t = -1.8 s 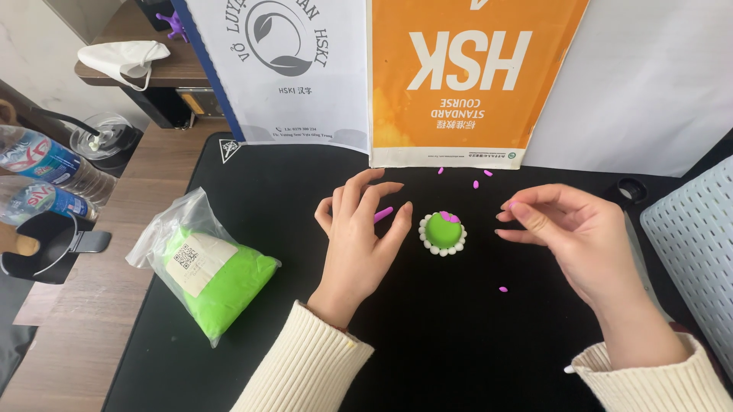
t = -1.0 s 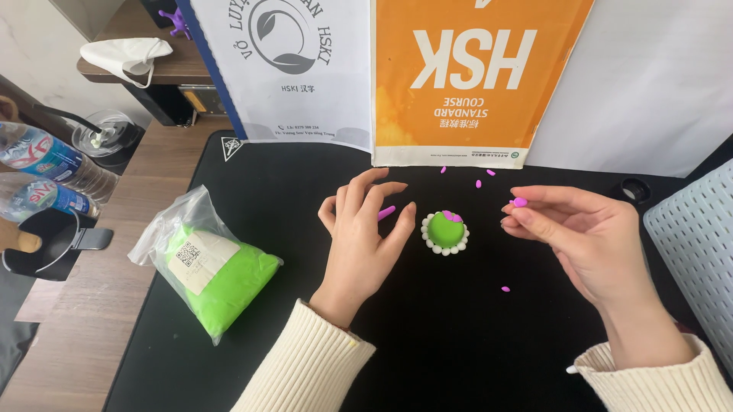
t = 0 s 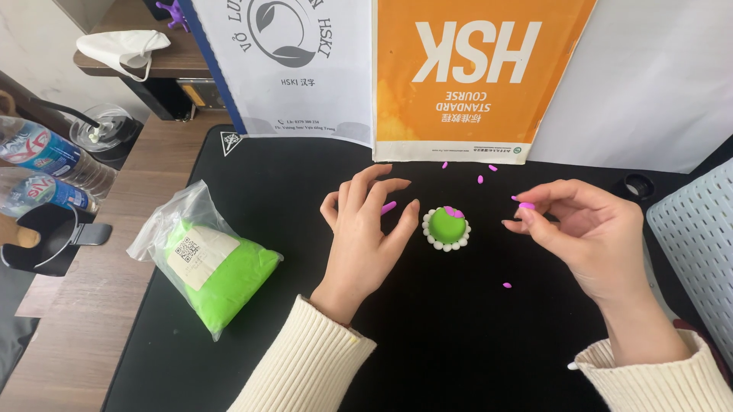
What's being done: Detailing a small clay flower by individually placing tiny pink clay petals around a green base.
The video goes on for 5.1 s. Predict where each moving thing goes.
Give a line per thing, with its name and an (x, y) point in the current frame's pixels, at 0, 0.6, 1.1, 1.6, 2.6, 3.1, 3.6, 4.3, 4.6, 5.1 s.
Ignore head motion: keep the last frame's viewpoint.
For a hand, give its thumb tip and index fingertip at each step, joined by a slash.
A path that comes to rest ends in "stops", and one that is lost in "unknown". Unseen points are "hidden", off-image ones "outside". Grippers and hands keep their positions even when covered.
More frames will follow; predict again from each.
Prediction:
tiny pink clay petal: (527, 206) (510, 210) (524, 198) (518, 201) (508, 206) hidden hidden hidden (542, 191) (523, 191)
right hand: (520, 218)/(523, 203) (506, 222)/(513, 210) (522, 207)/(522, 192) (527, 208)/(526, 206) (504, 207)/(491, 198) (515, 199)/(505, 207) (512, 203)/(503, 212) (533, 191)/(513, 193) (556, 186)/(530, 179) (530, 197)/(516, 174)

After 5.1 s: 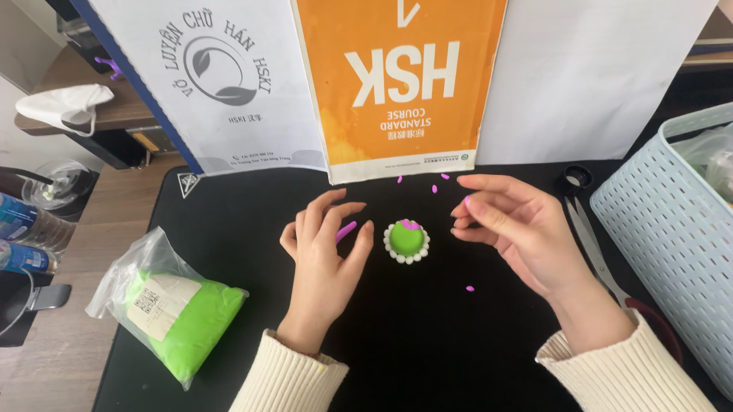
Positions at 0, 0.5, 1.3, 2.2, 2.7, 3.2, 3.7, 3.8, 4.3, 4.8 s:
tiny pink clay petal: (467, 199) (470, 198) (474, 196) (470, 234) (448, 246) (415, 220) (443, 212) (454, 205) (443, 211) (442, 215)
left hand: (375, 226)/(366, 210) (375, 228)/(366, 212) (374, 228)/(365, 212) (436, 252)/(429, 236) (441, 247)/(438, 245) (412, 229)/(418, 220) (406, 231)/(421, 211) (400, 228)/(414, 211) (372, 221)/(389, 205) (369, 223)/(386, 208)
right hand: (474, 205)/(460, 184) (464, 211)/(457, 211) (476, 205)/(469, 183) (521, 166)/(424, 185) (484, 188)/(411, 197) (433, 228)/(414, 215) (448, 215)/(439, 217) (456, 210)/(448, 216) (448, 213)/(443, 210) (447, 210)/(437, 212)

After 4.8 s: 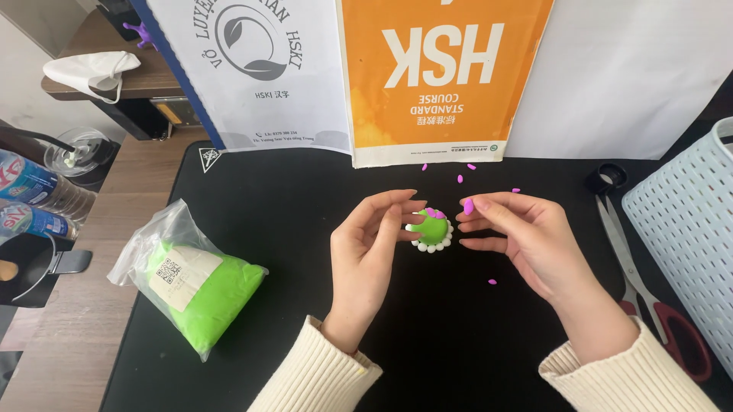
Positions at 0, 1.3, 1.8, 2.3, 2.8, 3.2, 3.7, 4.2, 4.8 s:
tiny pink clay petal: (468, 206) (470, 204) (451, 219) (448, 217) (439, 217) stops
left hand: (397, 209)/(415, 194) (400, 215)/(418, 201) (398, 218)/(420, 206) (404, 219)/(422, 209) (404, 221)/(420, 210) stops
right hand: (476, 201)/(463, 203) (473, 209)/(470, 201) (455, 229)/(455, 214) (454, 230)/(450, 216) (450, 224)/(446, 219) (443, 223)/(439, 220) (445, 225)/(442, 226) stops

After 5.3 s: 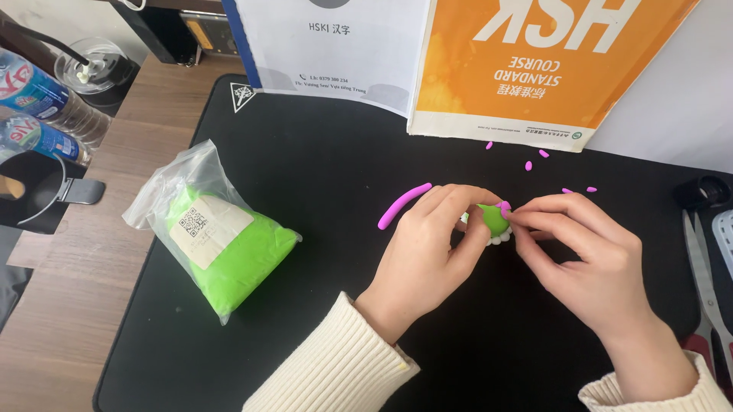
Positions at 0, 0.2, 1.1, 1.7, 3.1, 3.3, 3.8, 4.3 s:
tiny pink clay petal: (506, 213) (505, 212) (507, 213) (506, 215) (515, 212) (524, 208) (520, 215) (520, 215)
tiny pink clay petal: (549, 289) (549, 289) (549, 289) (549, 289) (554, 265) (570, 248) (582, 235) (594, 223)
green clay base with white bead rim: (494, 222) (493, 223) (495, 223) (494, 225) (495, 220) (506, 221) (506, 230) (506, 230)
left hand: (482, 217)/(501, 207) (482, 215)/(500, 205) (482, 217)/(501, 207) (481, 219)/(503, 209) (507, 236)/(495, 204) (526, 234)/(495, 208) (514, 249)/(479, 170) (440, 202)/(417, 181)
right hand: (516, 224)/(513, 220) (520, 226)/(510, 219) (521, 221)/(511, 211) (517, 226)/(506, 211) (555, 275)/(569, 287) (570, 262)/(602, 265) (592, 223)/(573, 233) (601, 212)/(579, 227)

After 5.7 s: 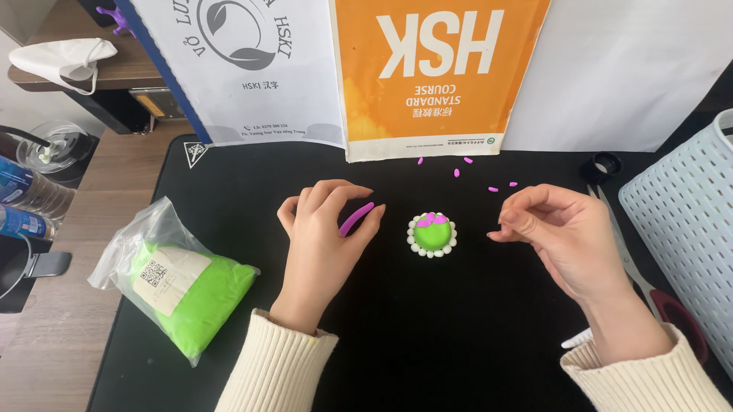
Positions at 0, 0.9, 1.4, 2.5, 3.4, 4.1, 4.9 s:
tiny pink clay petal: hidden (529, 215) (512, 215) (533, 192) (529, 184) stops
right hand: (505, 215)/(506, 215) (529, 220)/(522, 213) (516, 220)/(512, 215) (533, 200)/(529, 198) (543, 187)/(527, 180) (546, 189)/(532, 186) (535, 195)/(532, 174)

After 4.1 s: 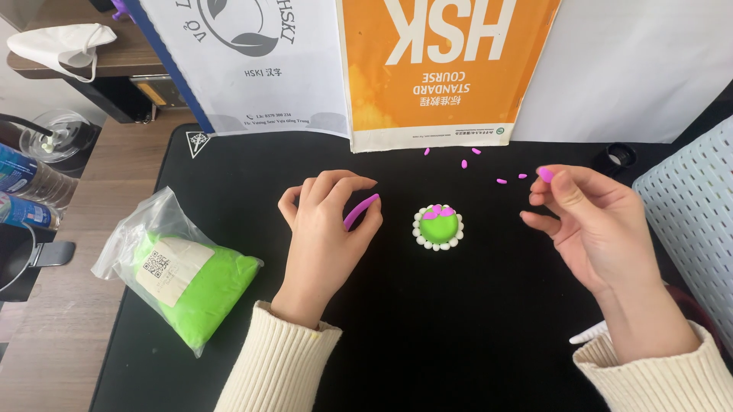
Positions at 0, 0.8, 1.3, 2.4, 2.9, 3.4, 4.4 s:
tiny pink clay petal: (545, 174) (540, 174) (544, 175) (536, 184) (524, 193) (473, 228) (464, 228)
left hand: (375, 203)/(374, 190) (376, 205)/(376, 191) (378, 206)/(378, 192) (379, 206)/(379, 192) (387, 208)/(387, 194) (471, 244)/(468, 236) (468, 241)/(465, 237)
right hand: (558, 179)/(544, 176) (547, 185)/(544, 164) (558, 178)/(546, 169) (543, 189)/(537, 181) (533, 204)/(527, 191) (489, 230)/(476, 228) (481, 232)/(467, 230)

